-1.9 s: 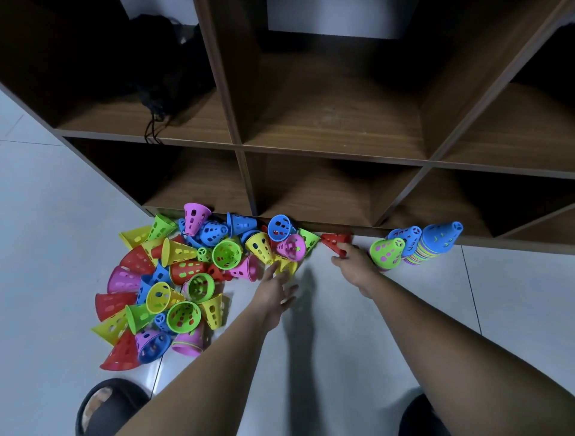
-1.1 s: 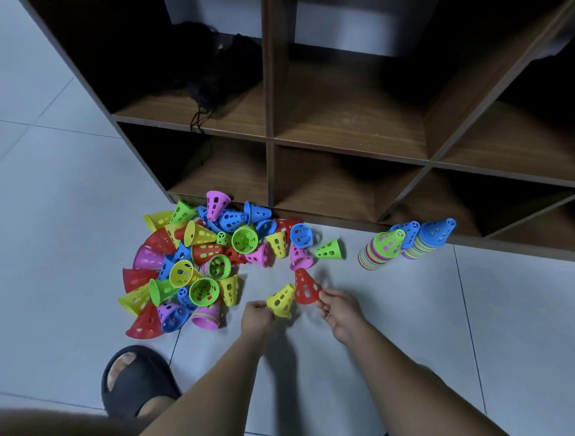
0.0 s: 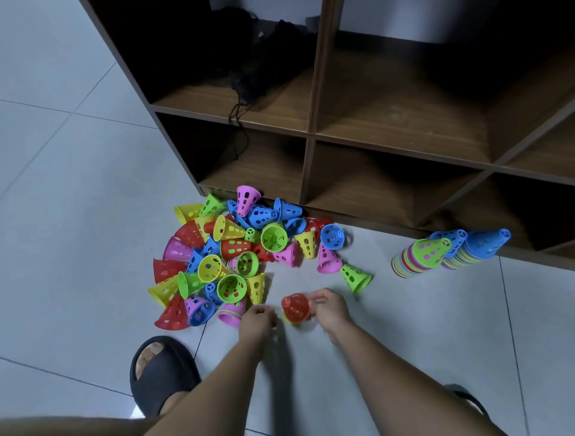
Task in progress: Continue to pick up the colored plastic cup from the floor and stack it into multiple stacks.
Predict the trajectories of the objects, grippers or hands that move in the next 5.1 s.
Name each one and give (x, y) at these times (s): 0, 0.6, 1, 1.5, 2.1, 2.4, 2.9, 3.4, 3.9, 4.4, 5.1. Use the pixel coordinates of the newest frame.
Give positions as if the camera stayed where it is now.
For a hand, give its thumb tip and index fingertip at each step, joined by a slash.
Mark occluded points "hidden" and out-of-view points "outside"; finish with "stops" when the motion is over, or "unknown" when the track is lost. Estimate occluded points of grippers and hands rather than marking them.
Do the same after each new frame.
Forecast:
red plastic cone cup: (296, 307) (291, 318) (291, 318) (291, 318) (291, 318) (291, 318) hidden hidden hidden hidden hidden
green plastic cone cup: (356, 278) (355, 281) (352, 280) (308, 297) (302, 323) (300, 317) hidden hidden hidden hidden hidden
nested red and green cone cups: (232, 288) (229, 284) (222, 284) (245, 280) (284, 293) (281, 288) (286, 313) (284, 325) stops
pink plastic cone cup: (329, 261) (329, 261) (329, 261) (329, 261) (329, 261) (329, 261) (329, 261) (325, 260) (315, 272) (295, 314) (282, 348)
nested pink cone cups: (231, 314) (231, 314) (231, 314) (231, 314) (231, 314) (231, 314) (231, 314) (231, 314) (225, 301) (237, 307) (238, 318)
left hand: (270, 317)/(275, 319) (250, 284)/(250, 283) (242, 289)/(243, 279) (228, 281)/(222, 280) (267, 301)/(272, 297) (266, 298)/(270, 297) (268, 311)/(272, 314) (248, 316)/(252, 320) (230, 303)/(225, 314) (219, 311)/(228, 322) (217, 325)/(233, 335)
right hand: (310, 307)/(308, 303) (349, 287)/(351, 281) (360, 288)/(356, 283) (321, 293)/(322, 290) (317, 315)/(310, 311) (313, 306)/(310, 305) (319, 305)/(309, 300) (320, 270)/(317, 259) (323, 277)/(322, 273) (308, 320)/(308, 314) (299, 359)/(303, 353)

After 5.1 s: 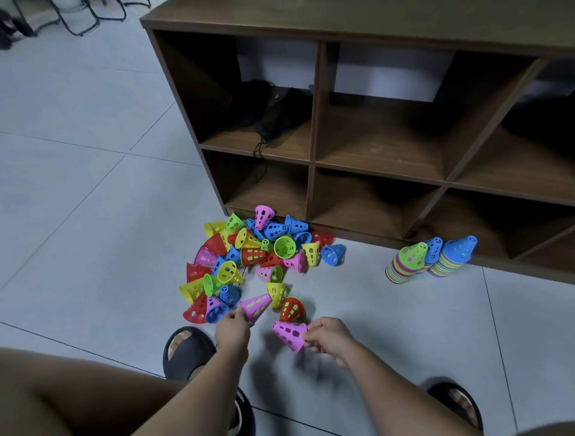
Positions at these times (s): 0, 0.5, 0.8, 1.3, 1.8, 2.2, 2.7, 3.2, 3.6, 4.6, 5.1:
pink plastic cone cup: (290, 334) (309, 317) (318, 317) (312, 301) (293, 310) (293, 310) (293, 310) (293, 310) (293, 310) hidden hidden
nested pink cone cups: (255, 307) (268, 309) (276, 302) (289, 303) hidden hidden hidden hidden hidden hidden hidden
blue plastic cone cup: (333, 254) (333, 254) (333, 254) (333, 254) (333, 254) (333, 254) (334, 255) (332, 265) (304, 285) (291, 314) (291, 314)
yellow plastic cone cup: (228, 272) (228, 272) (228, 272) (228, 272) (228, 272) (228, 272) (228, 272) (250, 274) (251, 280) (289, 296) (290, 290)
left hand: (239, 311)/(251, 320) (256, 322)/(261, 325) (265, 315)/(273, 313) (276, 314)/(285, 315) (273, 310)/(275, 315) (243, 278)/(242, 275) (242, 281)/(236, 276) (242, 276)/(244, 274) (238, 292)/(237, 280) (270, 303)/(274, 300) (276, 300)/(276, 294)
right hand: (304, 339)/(308, 335) (323, 321)/(324, 320) (332, 324)/(332, 322) (325, 312)/(321, 303) (318, 312)/(314, 308) (330, 273)/(326, 267) (338, 266)/(341, 256) (346, 273)/(340, 266) (320, 283)/(319, 294) (313, 308)/(306, 311) (303, 311)/(299, 314)

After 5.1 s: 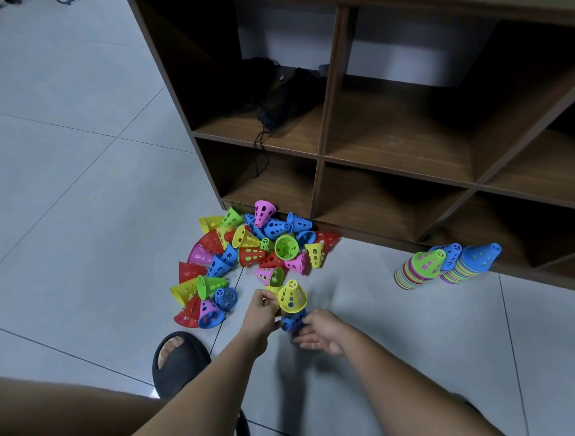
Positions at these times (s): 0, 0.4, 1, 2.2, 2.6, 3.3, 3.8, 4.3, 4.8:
yellow plastic cone cup: (291, 297) (286, 308) (281, 307) (238, 326) (250, 298) (289, 310) (292, 319) stops
yellow plastic cone cup: (314, 254) (314, 254) (314, 254) (308, 281) (300, 281) (300, 317) hidden hidden hidden
yellow plastic cone cup: (272, 290) (272, 290) (272, 290) (272, 290) (272, 290) (275, 293) (276, 295) (272, 317) (265, 337)
pink plastic cone cup: (297, 263) (297, 263) (297, 263) (297, 263) (297, 263) (297, 263) (289, 270) (302, 281) (296, 293)
left hand: (276, 309)/(276, 302) (265, 317)/(270, 311) (233, 304)/(232, 296) (242, 323)/(231, 316) (255, 293)/(240, 285) (298, 319)/(289, 301) (278, 301)/(275, 284) (262, 304)/(257, 313) (257, 331)/(253, 325)
right hand: (305, 321)/(300, 324) (311, 321)/(312, 313) (316, 290)/(309, 284) (320, 279)/(313, 282) (316, 284)/(319, 277) (313, 313)/(310, 309) (296, 290)/(296, 272) (308, 280)/(305, 280) (310, 293)/(313, 288)

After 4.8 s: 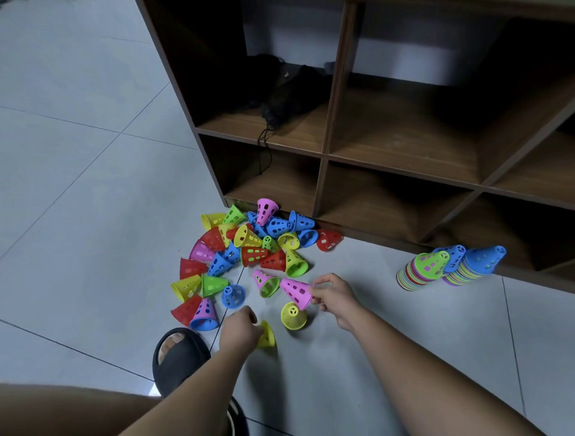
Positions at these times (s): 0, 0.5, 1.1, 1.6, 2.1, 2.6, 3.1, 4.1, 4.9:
yellow plastic cone cup: (265, 335) (261, 329) (266, 324) (272, 308) (285, 307) (284, 308) (284, 308) (284, 308) hidden
pink plastic cone cup: (297, 292) (288, 303) (291, 319) (291, 313) hidden hidden hidden hidden hidden
blue plastic cone cup: (233, 296) (233, 296) (233, 296) (233, 296) (233, 296) (235, 293) (224, 296) (255, 297) (287, 313)
lime green plastic cone cup: (296, 263) (296, 263) (296, 263) (296, 263) (296, 263) (292, 256) (291, 256) (297, 273) (292, 288)
left hand: (257, 330)/(254, 323) (264, 330)/(243, 337) (273, 329)/(256, 324) (284, 321)/(270, 304) (290, 315)/(278, 292) (242, 294)/(231, 286) (235, 302)/(227, 296) (252, 289)/(245, 286) (288, 309)/(283, 301)
right hand: (311, 293)/(315, 288) (302, 302)/(303, 297) (308, 321)/(310, 316) (305, 322)/(296, 309) (303, 322)/(297, 309) (301, 286)/(298, 263) (297, 279)/(296, 252) (303, 272)/(304, 267) (307, 296)/(309, 289)

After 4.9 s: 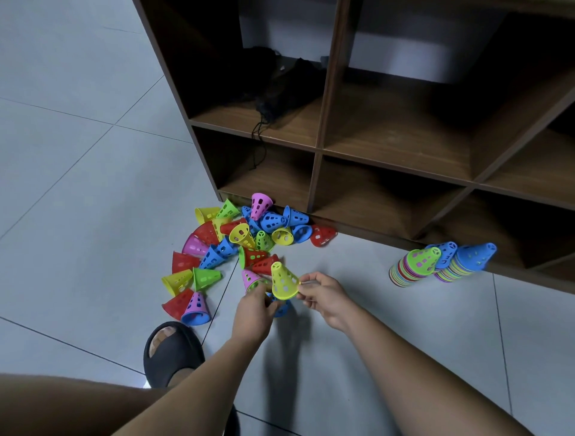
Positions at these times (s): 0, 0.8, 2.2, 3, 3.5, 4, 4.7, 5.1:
lime green plastic cone cup: (284, 281) (277, 302) (277, 302) hidden hidden hidden hidden hidden
nested pink and green cone cups: (254, 281) (254, 280) (259, 280) (270, 307) hidden hidden hidden hidden
red plastic cone cup: (323, 236) (323, 236) (311, 257) (282, 296) (276, 305) stops
red plastic cone cup: (265, 265) (265, 265) (265, 265) (265, 265) (265, 265) (254, 258) (271, 260) (264, 296)
nested pink and blue cone cups: (196, 309) (196, 309) (196, 309) (196, 309) (196, 309) (196, 302) (242, 276) (252, 266)
left hand: (280, 303)/(275, 295) (262, 284)/(256, 274) (243, 283)/(249, 280) (261, 305)/(264, 304) (235, 314)/(240, 313) (205, 310)/(200, 306) (234, 288)/(224, 281) (239, 275)/(247, 271)
right hand: (299, 290)/(301, 284) (309, 271)/(309, 261) (324, 252)/(323, 252) (300, 293)/(299, 290) (291, 280)/(286, 280) (272, 276)/(266, 267) (293, 263)/(297, 258) (288, 291)/(286, 290)

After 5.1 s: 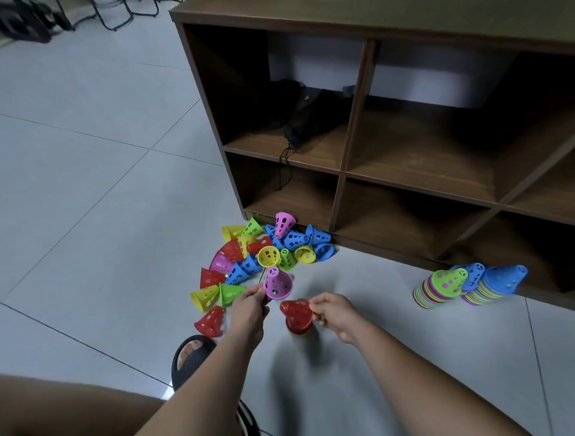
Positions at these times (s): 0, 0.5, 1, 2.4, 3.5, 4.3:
red plastic cone cup: (296, 311) (302, 328) hidden hidden hidden hidden
nested pink and blue cone cups: (277, 283) (299, 308) (300, 319) stops
red plastic cone cup: (210, 323) (210, 323) (210, 323) (222, 315) (249, 307) (296, 299)
nested red and green cone cups: (276, 278) (276, 278) (276, 278) (276, 278) (288, 268) (308, 263)
left hand: (265, 292)/(272, 287) (284, 310)/(291, 309) (257, 313)/(260, 311) (211, 319)/(204, 321) (234, 311)/(239, 310) (281, 304)/(287, 301)
right hand: (312, 309)/(310, 308) (322, 319)/(319, 319) (309, 290)/(303, 287) (300, 277)/(297, 279) (297, 279)/(290, 271) (324, 264)/(325, 267)

